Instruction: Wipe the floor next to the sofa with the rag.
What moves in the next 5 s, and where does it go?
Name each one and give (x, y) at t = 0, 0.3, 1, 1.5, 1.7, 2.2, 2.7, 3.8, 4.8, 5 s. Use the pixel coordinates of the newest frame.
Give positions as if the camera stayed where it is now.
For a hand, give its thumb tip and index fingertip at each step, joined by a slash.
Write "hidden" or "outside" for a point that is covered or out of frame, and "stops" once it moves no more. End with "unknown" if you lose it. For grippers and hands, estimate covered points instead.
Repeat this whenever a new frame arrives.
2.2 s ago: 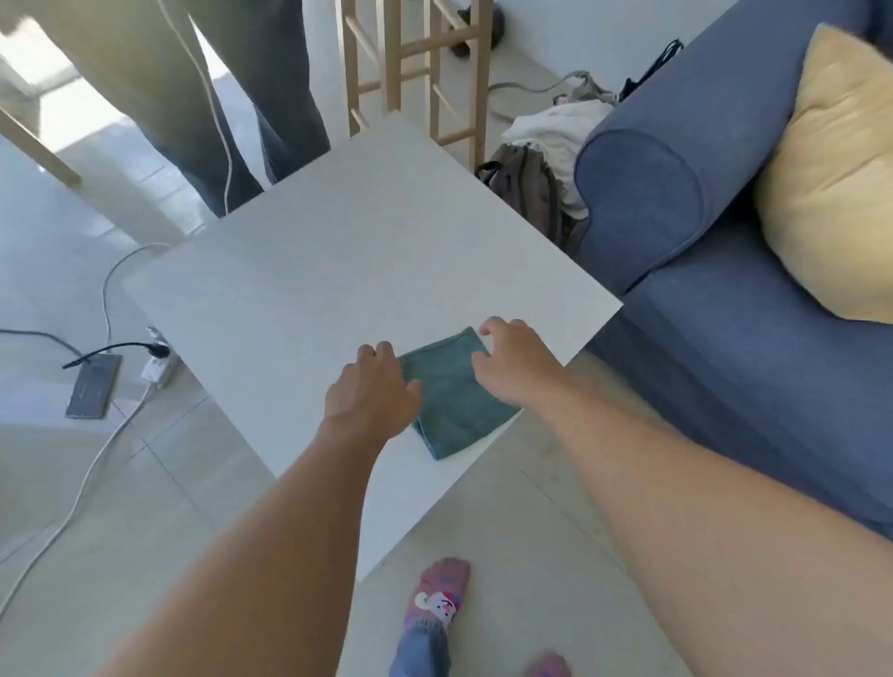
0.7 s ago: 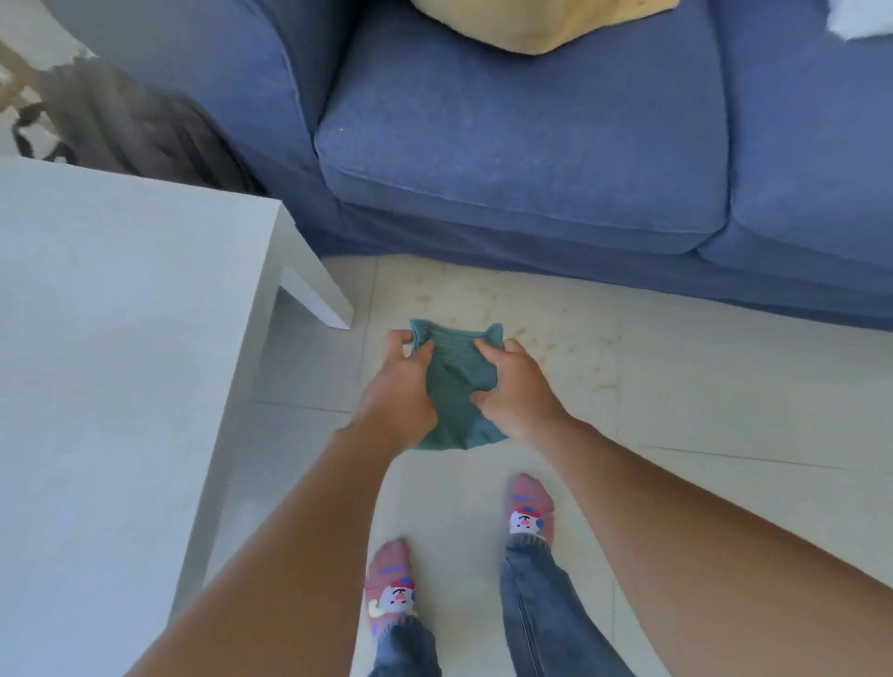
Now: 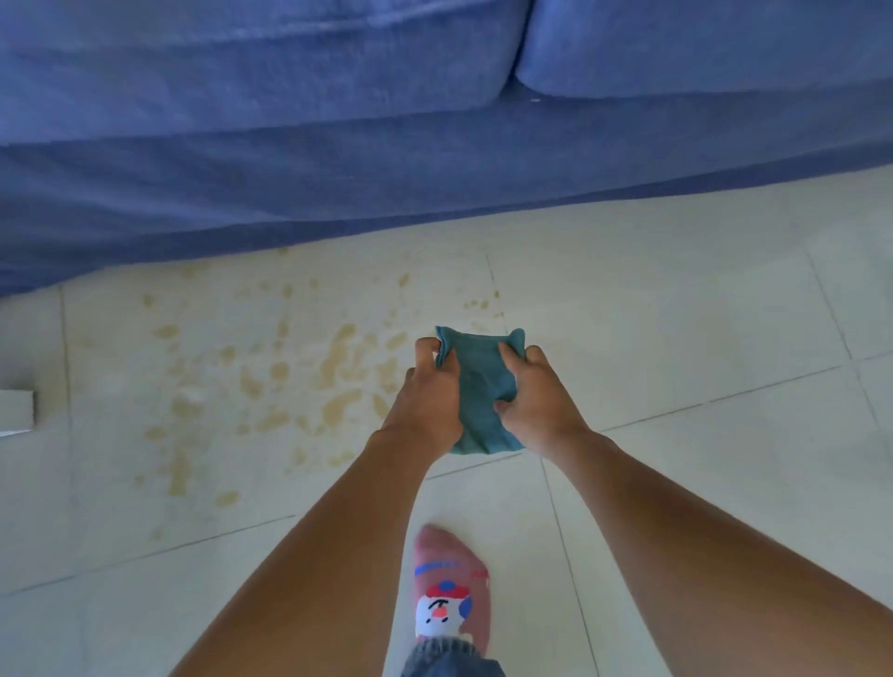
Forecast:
teal folded rag: (480, 389) (478, 400) (475, 399) (475, 379) (491, 342) (502, 334) (491, 321) (471, 390) (447, 280) (439, 271)
left hand: (438, 410)/(451, 349) (448, 419)/(457, 363) (388, 351)/(377, 297) (379, 404)/(377, 300) stops
right hand: (501, 398)/(504, 340) (491, 411)/(502, 360) (450, 407)/(487, 358) (451, 387)/(484, 338) (460, 341)/(499, 302) (468, 330)/(508, 297) (459, 323)/(493, 282) (436, 409)/(460, 358) (416, 297)/(426, 244) (409, 287)/(418, 235)

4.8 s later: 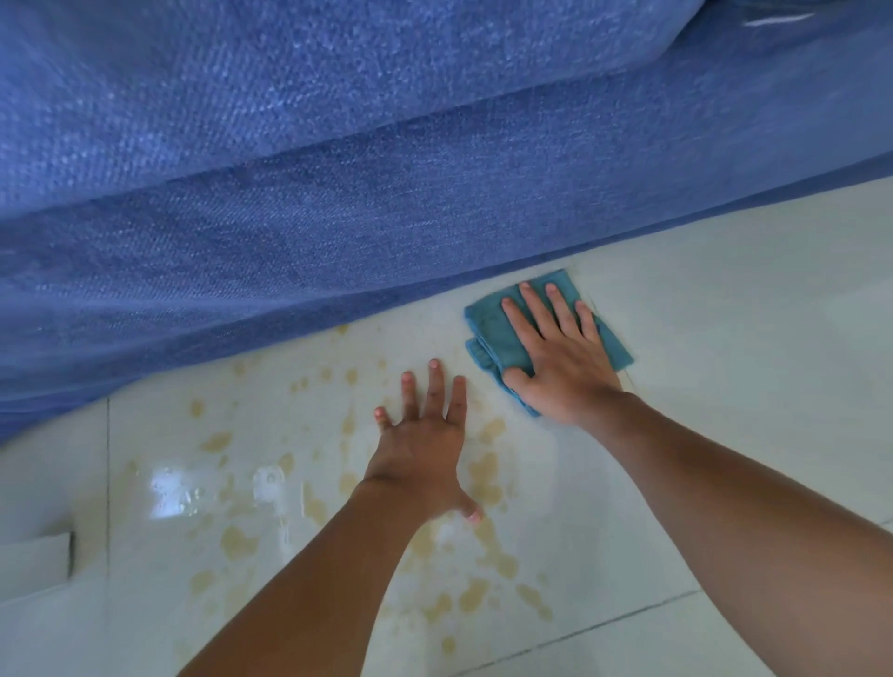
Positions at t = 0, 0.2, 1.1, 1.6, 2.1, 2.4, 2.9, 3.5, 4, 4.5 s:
teal folded rag: (543, 339) (530, 328) (564, 489) (575, 509) (516, 519) (537, 504) (495, 473) (466, 459) (453, 508) (478, 391)
left hand: (475, 515)/(456, 373) (477, 516)/(456, 373) (368, 594)/(367, 450) (330, 648)/(330, 498) (307, 671)/(309, 508) (309, 671)/(310, 507) (308, 669)/(303, 516) (316, 594)/(290, 466) (340, 573)/(313, 445) (324, 576)/(293, 436)
right hand: (508, 366)/(510, 297) (496, 354)/(497, 287) (525, 508)/(546, 427) (535, 536)/(548, 450) (478, 555)/(486, 467) (505, 535)/(501, 455) (459, 506)/(453, 434) (431, 506)/(415, 433) (431, 548)/(451, 466) (467, 409)/(465, 337)

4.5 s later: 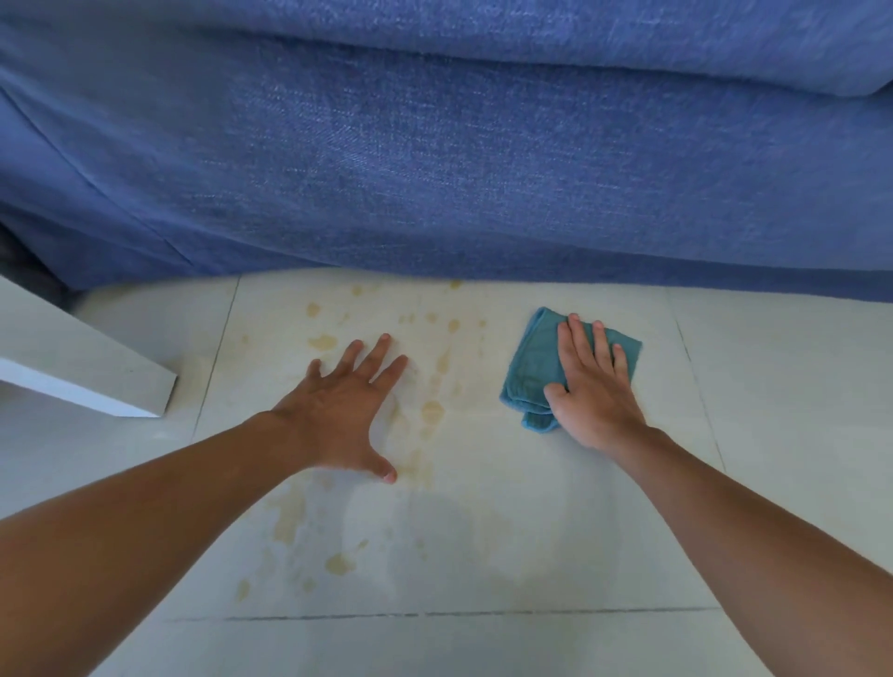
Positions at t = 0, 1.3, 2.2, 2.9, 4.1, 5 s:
teal folded rag: (567, 370) (480, 450) (504, 535) (322, 569) (393, 559) (445, 478)
left hand: (397, 479)/(402, 351) (357, 501)/(355, 378) (253, 641)/(257, 457) outside/(181, 486) (200, 670)/(203, 482) (259, 509)/(231, 410)
right hand: (555, 381)/(565, 322) (471, 475)/(457, 398) (482, 583)/(475, 487) (291, 636)/(281, 525) (369, 614)/(366, 509) (418, 502)/(429, 420)

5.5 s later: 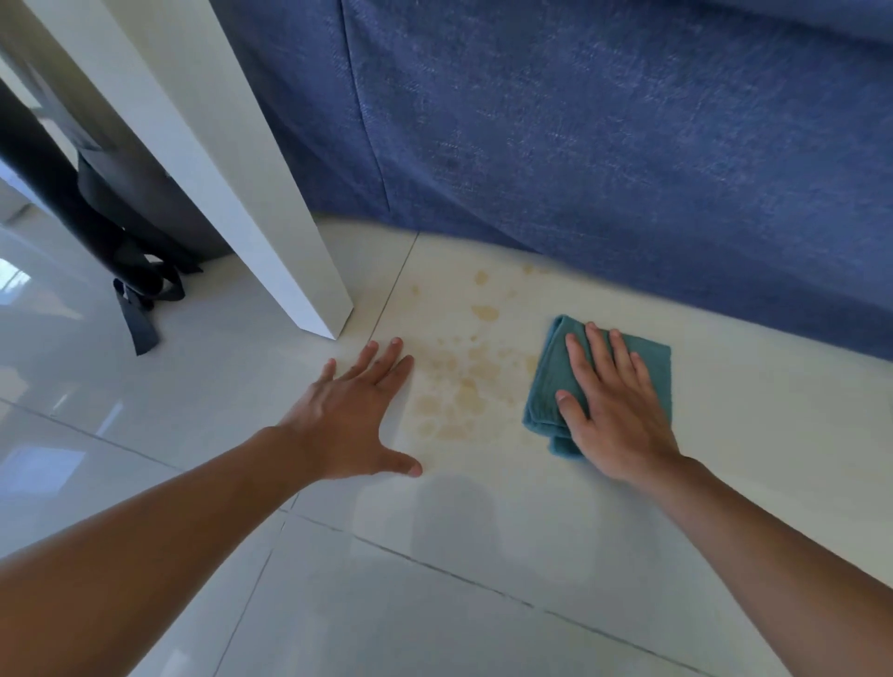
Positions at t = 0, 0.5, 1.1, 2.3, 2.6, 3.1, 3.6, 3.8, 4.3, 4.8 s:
teal folded rag: (597, 388) (568, 325) (531, 306) (421, 411) (410, 440) (349, 533) (447, 619) (566, 564) (549, 423) (477, 405)
left hand: (426, 468)/(409, 348) (427, 461)/(408, 340) (418, 480)/(382, 344) (316, 518)/(331, 417) (276, 522)/(291, 425) (274, 492)/(288, 414) (346, 459)/(350, 395) (384, 460)/(386, 389) (371, 458)/(366, 392) (362, 446)/(367, 391)
right hand: (564, 389)/(574, 333) (535, 325)/(536, 276) (500, 308)/(498, 258) (373, 431)/(370, 364) (360, 464)/(353, 394) (298, 588)/(276, 503) outside/(373, 588) (512, 590)/(513, 497) (498, 424)/(524, 359) (425, 414)/(449, 349)

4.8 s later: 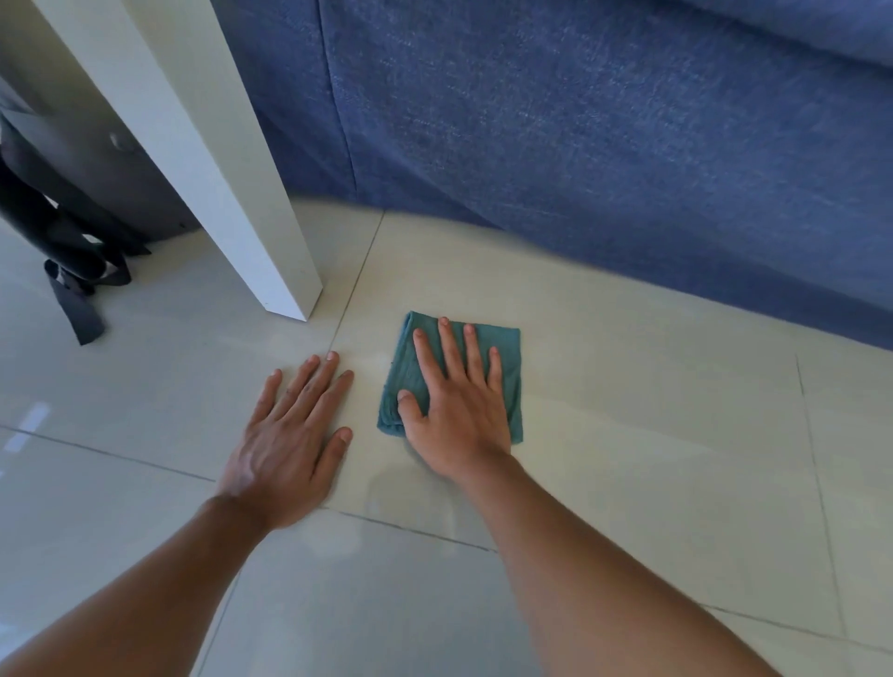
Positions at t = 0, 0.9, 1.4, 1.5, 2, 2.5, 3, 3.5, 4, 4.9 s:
teal folded rag: (453, 380) (559, 398) (448, 476) (479, 488) (748, 582) (584, 420) (387, 501) (486, 523) (669, 552) (422, 388)
left hand: (344, 426)/(344, 372) (350, 428)/(346, 373) (355, 431)/(343, 375) (372, 432)/(355, 375) (533, 460)/(524, 401) (438, 427)/(433, 383) (326, 419)/(327, 382) (340, 435)/(321, 383) (414, 441)/(405, 381) (302, 451)/(293, 397)
right hand: (404, 391)/(423, 328) (510, 380)/(549, 335) (392, 492)/(411, 414) (425, 496)/(449, 423) (704, 540)/(769, 521) (537, 396)/(582, 355) (315, 535)/(333, 447) (431, 549)/(449, 466) (619, 504)/(678, 488) (365, 395)/(391, 333)

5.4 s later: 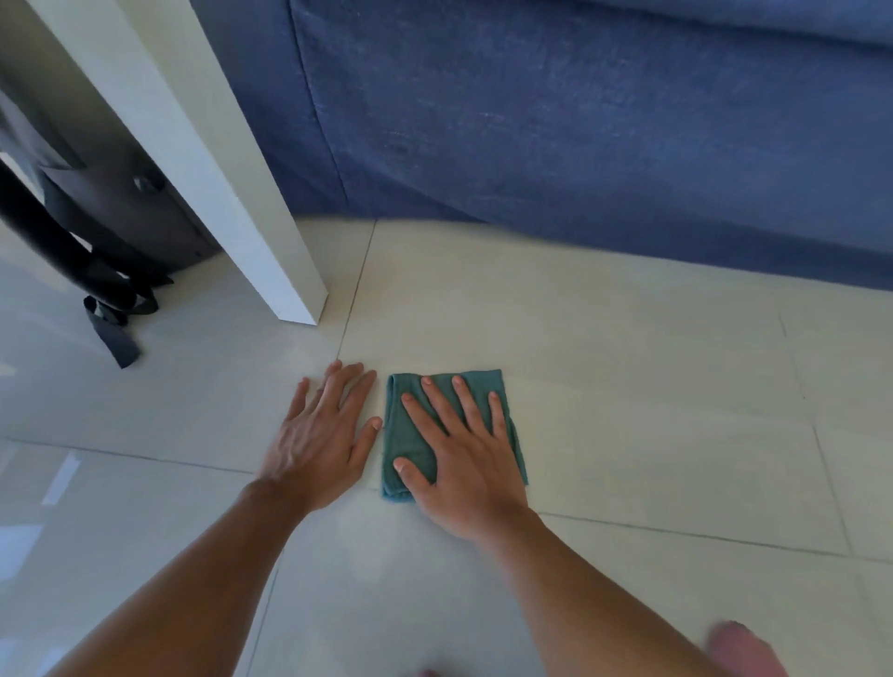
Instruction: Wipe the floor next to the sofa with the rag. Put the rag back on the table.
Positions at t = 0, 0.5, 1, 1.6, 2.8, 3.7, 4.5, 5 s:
teal folded rag: (451, 434) (608, 438) (602, 436) (627, 409) (672, 505) (520, 417) (512, 421) (527, 307)
left hand: (374, 414)/(366, 373) (517, 413)/(515, 375) (574, 406)/(562, 351) (598, 340)/(597, 339) (478, 411)/(472, 373) (493, 383)/(482, 372) (487, 404)/(497, 391) (511, 299)/(510, 247)
right hand: (402, 455)/(411, 390) (563, 435)/(580, 380) (648, 413)/(682, 388) (680, 376)/(678, 375) (628, 480)/(662, 440) (568, 410)/(570, 406) (530, 410)/(526, 390) (555, 293)/(540, 261)

